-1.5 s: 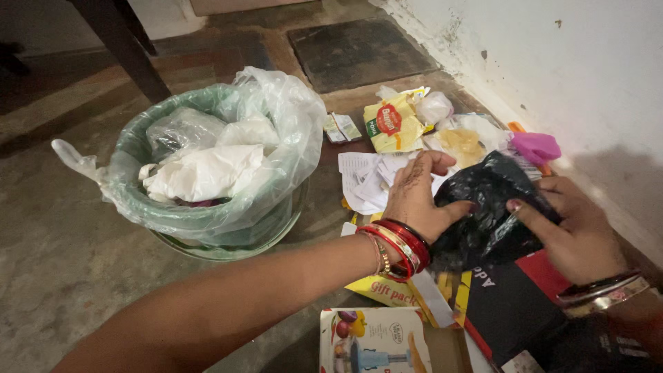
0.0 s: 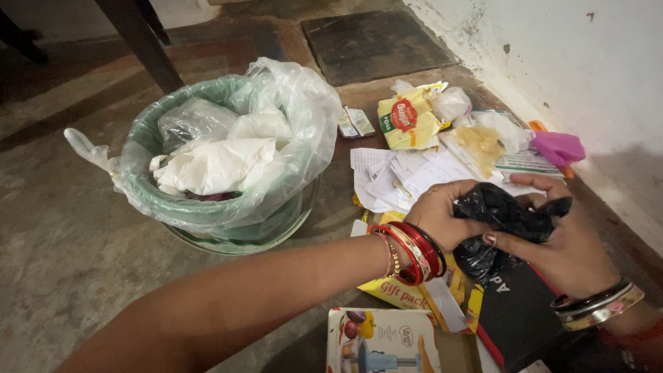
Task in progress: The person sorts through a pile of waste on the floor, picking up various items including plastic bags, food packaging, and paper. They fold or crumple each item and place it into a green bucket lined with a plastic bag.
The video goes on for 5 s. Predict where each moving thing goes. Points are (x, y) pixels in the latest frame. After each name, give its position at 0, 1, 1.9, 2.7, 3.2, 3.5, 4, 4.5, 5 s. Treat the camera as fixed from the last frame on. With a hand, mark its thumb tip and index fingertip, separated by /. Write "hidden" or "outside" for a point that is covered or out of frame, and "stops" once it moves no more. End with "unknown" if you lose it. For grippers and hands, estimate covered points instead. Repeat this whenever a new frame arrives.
black plastic bag: (502, 226) (483, 194) (466, 237) (395, 185) (276, 128) (268, 136) (291, 149) (290, 143) (290, 143)
left hand: (490, 230)/(496, 208) (494, 210)/(463, 162) (467, 211)/(452, 208) (390, 199)/(384, 179) (264, 170)/(245, 116) (289, 193)/(270, 152) (290, 203)/(271, 166) (307, 202)/(285, 144) (390, 244)/(391, 185)
right hand: (492, 243)/(509, 186) (490, 237)/(502, 190) (479, 256)/(474, 211) (402, 198)/(425, 166) (297, 139)/(289, 129) (276, 147)/(274, 145) (299, 169)/(296, 167) (300, 161)/(294, 143) (400, 197)/(392, 167)

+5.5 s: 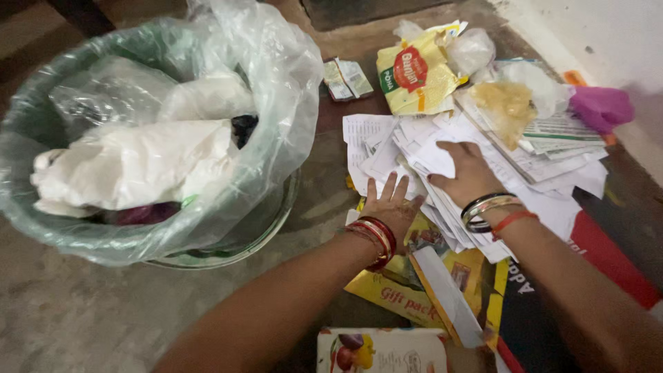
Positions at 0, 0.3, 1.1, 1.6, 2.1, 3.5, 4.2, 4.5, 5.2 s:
pale yellow poha packet: (416, 73) (416, 73) (418, 79) (494, 120) (545, 148) (562, 277) (531, 260) (530, 248) (539, 225)
left hand: (404, 259)/(420, 196) (397, 255)/(419, 202) (408, 250)/(418, 203) (395, 257)/(408, 188) (528, 262)/(481, 138) (459, 167)/(466, 146) (451, 173)/(460, 181) (444, 132)/(473, 130) (453, 163)/(461, 124)
right hand: (432, 180)/(441, 144) (424, 151)/(434, 114) (431, 104)/(436, 99) (576, 140)/(558, 123) (620, 232)/(591, 178) outside (604, 254)/(585, 200) (619, 226)/(641, 183) (644, 213)/(633, 201)

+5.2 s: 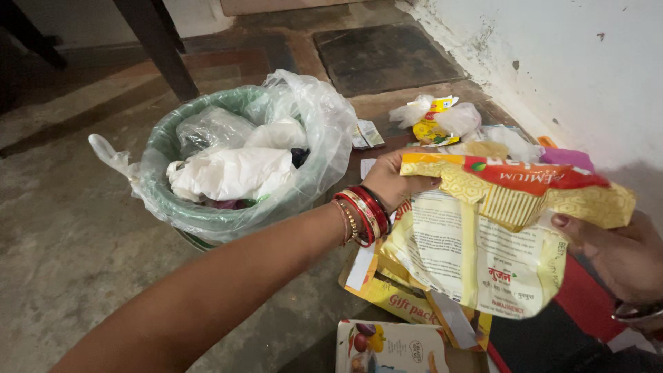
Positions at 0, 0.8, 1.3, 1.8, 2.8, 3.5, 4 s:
pale yellow poha packet: (497, 228) (485, 222) (486, 208) (473, 196) (377, 169) (237, 163) (241, 188)
left hand: (435, 181)/(439, 159) (433, 180)/(436, 178) (395, 145)/(426, 157) (397, 186)/(397, 150) (294, 121)/(308, 120) (194, 157)/(199, 135) (225, 170)/(237, 166)
right hand: (559, 216)/(556, 212) (563, 231)/(538, 195) (534, 223)/(542, 188) (534, 206)/(534, 188) (474, 193)/(426, 179) (275, 191)/(266, 174) (253, 209)/(254, 173)

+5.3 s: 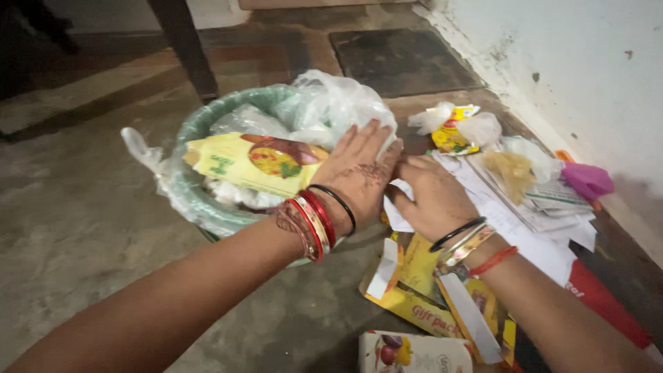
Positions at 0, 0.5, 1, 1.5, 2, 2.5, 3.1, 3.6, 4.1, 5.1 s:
bright yellow Mahakosh oil pouch: (454, 131) (454, 131) (454, 131) (454, 131) (452, 143) (462, 162) (542, 237) (529, 254) (541, 202) (512, 243)
small clear plastic scrap: (430, 117) (430, 117) (430, 117) (430, 117) (430, 117) (414, 134) (412, 143) stops
left hand: (381, 191)/(395, 142) (445, 251)/(446, 201) (438, 259)/(426, 212) (436, 266)/(424, 218) (431, 266)/(421, 221) (432, 266)/(423, 217) (480, 250)/(482, 222) (477, 230)/(467, 218) (476, 206)/(477, 205) (452, 191)/(471, 196)
right hand: (393, 192)/(393, 177) (461, 237)/(459, 221) (458, 231)/(459, 205) (451, 179)/(448, 165) (450, 177)/(444, 160) (492, 200)/(489, 185) (586, 236)/(576, 208) (594, 244)/(608, 239) (580, 224)/(558, 207) (589, 204)/(560, 216)

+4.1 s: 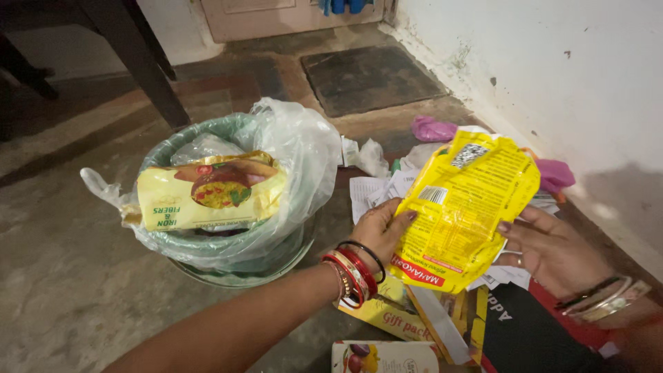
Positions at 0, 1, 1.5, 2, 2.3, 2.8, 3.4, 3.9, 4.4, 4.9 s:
bright yellow Mahakosh oil pouch: (466, 207) (444, 248) (441, 237) (440, 212) (429, 219) (404, 219) (212, 188) (225, 205) (242, 213) (249, 215)
left hand: (413, 215)/(417, 214) (394, 203)/(409, 207) (401, 198)/(413, 175) (417, 221)/(413, 183) (402, 216)/(403, 186) (362, 214)/(371, 205) (197, 192)/(204, 164) (215, 235)/(216, 197) (224, 237)/(225, 215) (225, 245)/(224, 232)
right hand: (509, 224)/(491, 209) (516, 204)/(495, 218) (484, 240)/(485, 197) (485, 221)/(475, 199) (475, 240)/(470, 218) (462, 219)/(455, 211) (273, 205)/(265, 180) (236, 237)/(226, 211) (247, 240)/(245, 242) (234, 238)/(235, 229)

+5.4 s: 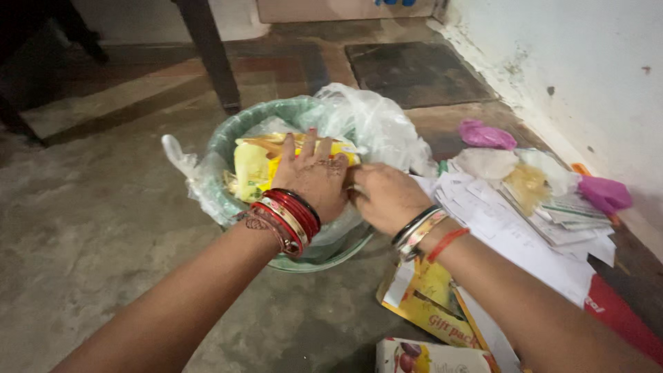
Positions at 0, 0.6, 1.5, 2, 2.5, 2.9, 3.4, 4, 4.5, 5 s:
translucent white plastic bag: (485, 164) (485, 164) (485, 164) (487, 163) (520, 214) (546, 277) (524, 270) (495, 265) (504, 242) (427, 167)
left hand: (341, 194)/(338, 156) (452, 271)/(459, 211) (437, 304)/(451, 267) (436, 307)/(449, 272) (436, 306)/(451, 258) (529, 281)/(532, 258) (497, 260)/(501, 235) (434, 242)/(471, 248) (476, 274)/(482, 251) (427, 177)/(432, 166)
right hand: (353, 195)/(345, 184) (470, 226)/(463, 212) (489, 208)/(491, 194) (492, 192)/(494, 181) (542, 221)/(540, 212) (579, 292)/(600, 252) (549, 281)/(542, 257) (531, 248)/(509, 220) (511, 235)/(532, 215) (444, 205)/(438, 170)

